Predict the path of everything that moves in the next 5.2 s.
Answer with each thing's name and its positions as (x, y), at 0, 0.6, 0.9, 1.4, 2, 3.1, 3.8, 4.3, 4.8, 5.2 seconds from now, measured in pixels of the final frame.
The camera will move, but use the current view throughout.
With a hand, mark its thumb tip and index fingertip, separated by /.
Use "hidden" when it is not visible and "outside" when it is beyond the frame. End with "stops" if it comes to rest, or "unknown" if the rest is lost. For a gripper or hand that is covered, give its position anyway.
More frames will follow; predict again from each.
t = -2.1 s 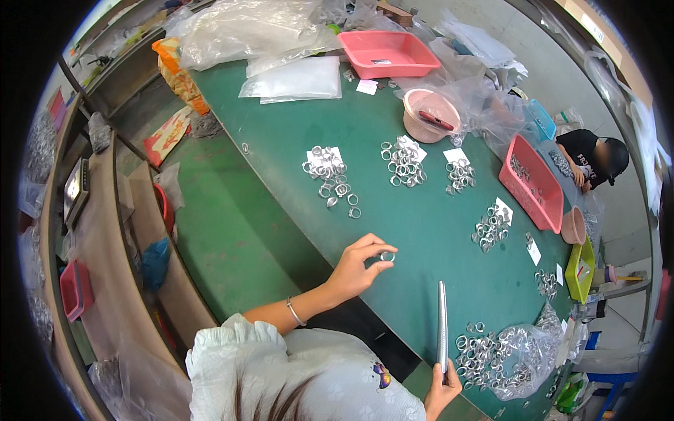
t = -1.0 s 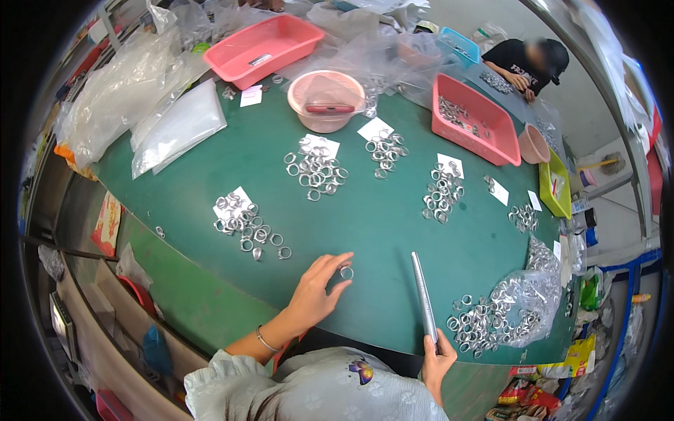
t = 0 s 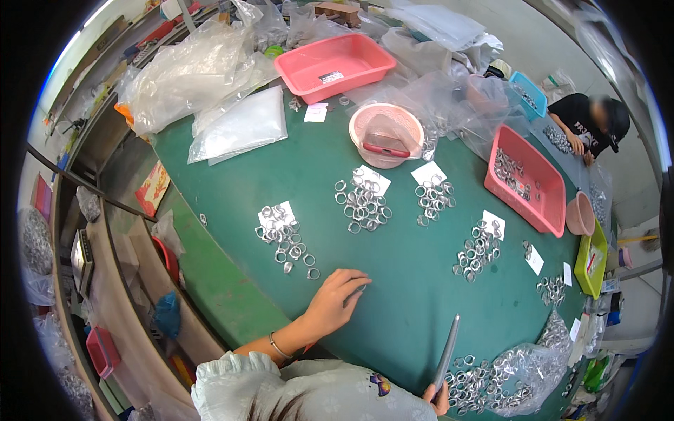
tapered metal ring sizing stick: (447, 355) (446, 354) (451, 354) (453, 351) (454, 351) (449, 344) (438, 344) (409, 370) (412, 387) (396, 401)
silver ring: (362, 286) (344, 277) (335, 272) (319, 264) (267, 255) (282, 256) stops
silver ring: (288, 268) (288, 268) (288, 268) (288, 268) (288, 268) (293, 266) (317, 300) (383, 346) (411, 390) outside
left hand: (360, 294)/(369, 281) (338, 229)/(349, 211) (337, 254)/(354, 239) (320, 275)/(328, 255) (274, 265)/(267, 241) (290, 270)/(292, 266) (318, 301)/(326, 281) (378, 348)/(396, 326) (406, 390)/(415, 355) outside/(418, 412)
right hand: (433, 386)/(443, 379) (435, 385)/(441, 379) (439, 381)/(444, 377) (442, 378)/(449, 373) (440, 381)/(449, 376) (436, 381)/(445, 375) (432, 381)/(439, 374) (418, 401)/(430, 392) (415, 418)/(432, 413) outside

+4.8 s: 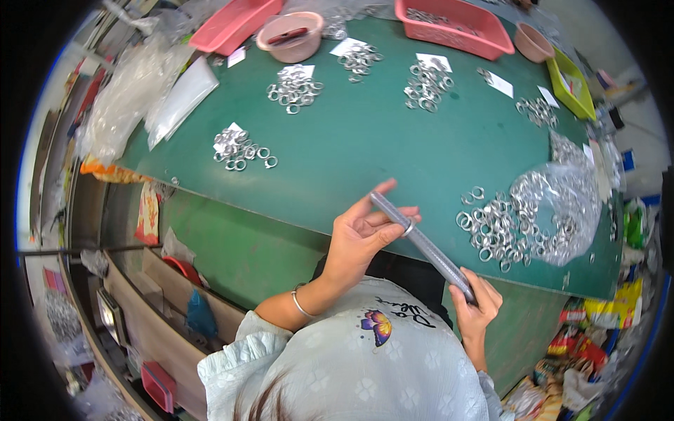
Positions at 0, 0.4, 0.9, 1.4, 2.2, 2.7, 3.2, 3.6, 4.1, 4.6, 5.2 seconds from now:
tapered metal ring sizing stick: (424, 244) (408, 260) (412, 258) (406, 261) (401, 256) (428, 232) (428, 224) (422, 220) (422, 219) (408, 241) (391, 245)
silver ring: (409, 227) (425, 272) (430, 272) (427, 273) (424, 270) (354, 155) hidden hidden hidden hidden hidden
silver ring: (250, 153) (250, 153) (250, 153) (250, 153) (250, 153) (250, 153) (250, 153) (250, 153) (258, 154) (337, 201) (394, 248)
left hand: (401, 227)/(395, 186) (423, 291)/(435, 257) (426, 286)/(440, 259) (425, 290)/(438, 261) (421, 285)/(431, 257) (356, 159)/(358, 148) (326, 124)/(319, 104) (267, 173)/(254, 165) (266, 162)/(263, 152) (336, 213)/(343, 189) (391, 264)/(403, 239)
right hand: (448, 285)/(464, 270) (441, 305)/(465, 288) (445, 307)/(470, 289) (445, 306)/(469, 287) (438, 298)/(459, 277) (445, 277)/(456, 265) (445, 264)/(452, 257) (441, 261)/(446, 255) (438, 263)/(445, 256) (436, 278)/(445, 263) (430, 288)/(447, 268)

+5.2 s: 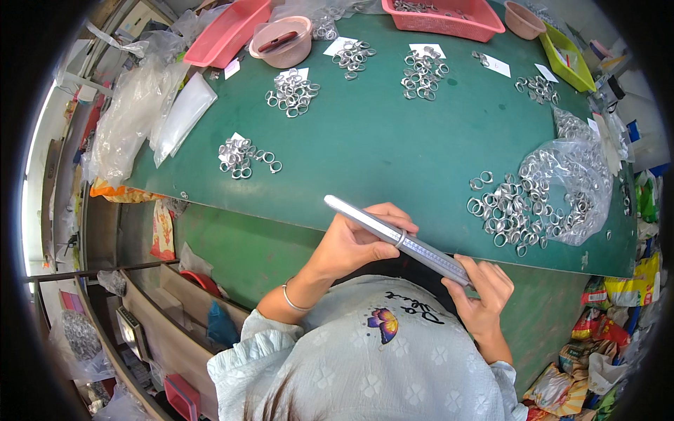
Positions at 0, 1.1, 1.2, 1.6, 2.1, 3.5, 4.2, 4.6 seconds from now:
tapered metal ring sizing stick: (400, 238) (404, 244) (404, 244) (417, 225) (394, 200) (518, 207) (535, 216) (505, 228)
silver ring: (401, 239) (405, 250) (406, 249) (397, 228) (374, 198) (259, 175) stops
silver ring: hidden hidden hidden hidden hidden hidden (498, 159) (485, 167)
left hand: (400, 256)/(411, 229) (411, 269)/(419, 243) (410, 268)/(419, 243) (400, 235)/(408, 218) (375, 202)/(383, 189) (376, 160)/(377, 143) (501, 161)/(497, 157) (481, 155)/(487, 161)
right hand: (445, 278)/(460, 255) (446, 278)/(462, 255) (446, 277)/(462, 255) (444, 267)/(457, 245) (427, 236)/(431, 219) (519, 256)/(525, 247) (530, 265)/(534, 256) (511, 271)/(519, 262)

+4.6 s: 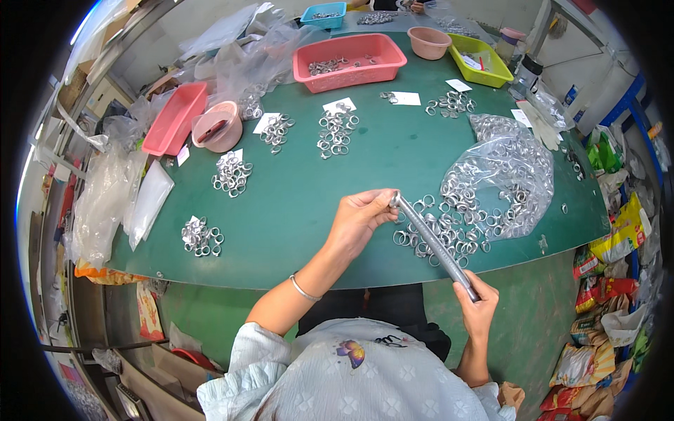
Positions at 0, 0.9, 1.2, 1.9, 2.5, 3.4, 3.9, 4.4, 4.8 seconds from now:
tapered metal ring sizing stick: (438, 247) (402, 263) (394, 270) (397, 266) (414, 254) (401, 251) (396, 252) (387, 249) (378, 252)
silver ring: (394, 201) (404, 264) (400, 272) (357, 234) (359, 224) (342, 224) (314, 230) (302, 228) (280, 235)
left hand: (386, 192)/(397, 194) (401, 274)/(410, 256) (399, 287)/(409, 267) (357, 245)/(374, 229) (338, 213)/(366, 218) (324, 211)/(342, 223) (299, 224)/(317, 223) (289, 230)/(306, 218) (271, 239)/(286, 226)
right hand: (455, 284)/(462, 273) (436, 304)/(452, 284) (433, 308)/(448, 288) (432, 305)/(446, 285) (437, 300)/(436, 286) (427, 291)/(420, 283) (420, 288)/(415, 278) (412, 284)/(409, 278) (405, 288)/(401, 278)

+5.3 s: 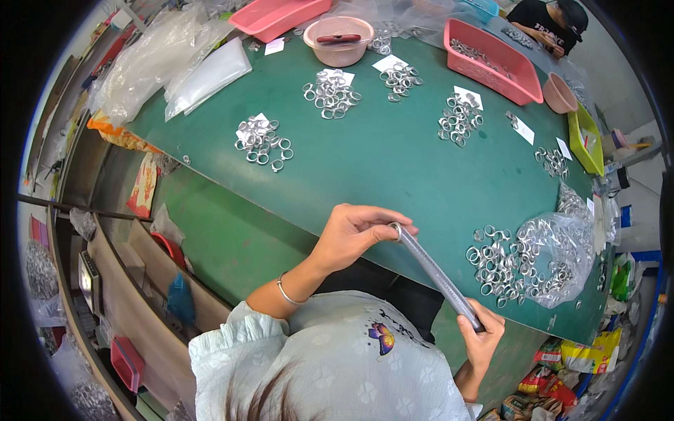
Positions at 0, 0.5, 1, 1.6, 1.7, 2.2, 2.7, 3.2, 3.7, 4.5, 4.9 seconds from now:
tapered metal ring sizing stick: (440, 278) (433, 275) (427, 274) (427, 276) (425, 277) (422, 271) (439, 258) (420, 242) (410, 250) (403, 250) (418, 244)
silver ring: (396, 230) (438, 270) (439, 277) (439, 278) (437, 279) (435, 273) (391, 209) (357, 193) (396, 238) (410, 241) (409, 235)
left hand: (397, 230)/(409, 222) (427, 280)/(444, 265) (436, 289)/(444, 269) (434, 292)/(446, 273) (433, 293)/(444, 273) (429, 286)/(441, 269) (389, 214)/(395, 201) (356, 202)/(362, 186) (390, 242)/(400, 222) (406, 252)/(418, 235) (405, 248)/(417, 229)
right hand: (458, 315)/(467, 299) (451, 318)/(470, 301) (452, 320)/(473, 304) (451, 320)/(472, 304) (451, 319)/(471, 304) (448, 314)/(468, 297) (456, 298)/(467, 284) (440, 279)/(448, 263) (439, 286)/(452, 262) (438, 289)/(458, 267) (442, 282)/(457, 261)

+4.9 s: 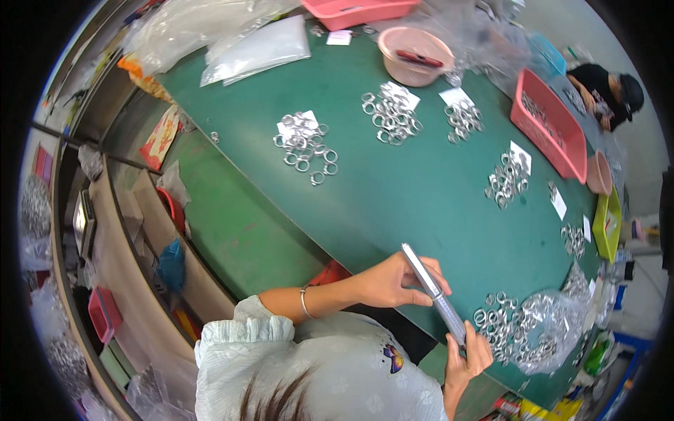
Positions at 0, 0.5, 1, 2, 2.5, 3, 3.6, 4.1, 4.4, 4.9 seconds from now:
tapered metal ring sizing stick: (436, 296) (440, 275) (438, 272) (516, 336) (478, 335) (465, 328) (456, 328) (454, 329) (458, 324) (467, 326)
silver ring: (436, 296) (409, 239) (297, 171) hidden hidden hidden hidden hidden hidden hidden
silver ring: hidden hidden hidden hidden (498, 296) (475, 352) (465, 353) (465, 353) (468, 350) (477, 281)
left hand: (429, 307)/(445, 292) (409, 253)/(420, 239) (313, 183)/(312, 163) (480, 295)/(489, 283) (493, 303)/(503, 288) (468, 363)/(481, 347) (458, 364)/(473, 347) (458, 362)/(474, 348) (464, 356)/(478, 345) (474, 288)/(482, 279)
right hand: (447, 336)/(467, 323) (454, 313)/(470, 300) (447, 311)/(463, 298) (488, 370)/(497, 364) (465, 370)/(480, 363) (457, 371)/(481, 367) (451, 374)/(478, 371) (451, 373)/(478, 369) (453, 371)/(479, 367) (461, 367)/(477, 357)

